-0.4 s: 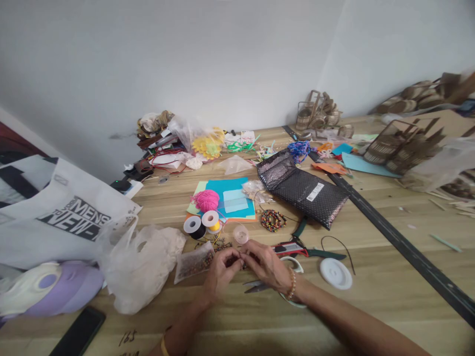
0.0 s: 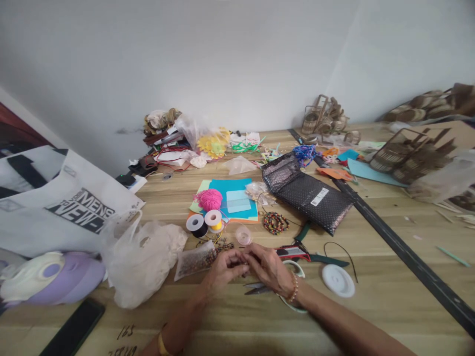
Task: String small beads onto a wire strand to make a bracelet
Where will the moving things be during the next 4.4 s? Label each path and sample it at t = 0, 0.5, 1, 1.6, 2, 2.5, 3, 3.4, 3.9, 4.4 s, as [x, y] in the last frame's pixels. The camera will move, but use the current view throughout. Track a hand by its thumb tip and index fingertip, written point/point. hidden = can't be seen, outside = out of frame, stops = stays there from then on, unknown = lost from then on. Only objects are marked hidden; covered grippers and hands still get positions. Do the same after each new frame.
small beaded wire strand: [244, 263] [240, 265] [235, 269] [238, 267] [242, 261] [240, 262] [240, 259] [241, 257] [244, 253] [244, 258]
left hand: [252, 269]/[247, 266] [247, 267]/[242, 263] [241, 252]/[240, 259] [245, 257]/[244, 260] [245, 261]/[245, 260] [241, 259]/[242, 260] [238, 259]/[241, 262] [240, 256]/[245, 257] [241, 253]/[241, 263] [244, 257]/[246, 256]
right hand: [245, 256]/[243, 262] [247, 251]/[249, 260] [245, 256]/[247, 263] [246, 253]/[247, 261] [246, 256]/[247, 261] [245, 257]/[246, 264] [243, 258]/[243, 265] [245, 255]/[245, 261] [251, 244]/[252, 248] [245, 255]/[247, 260]

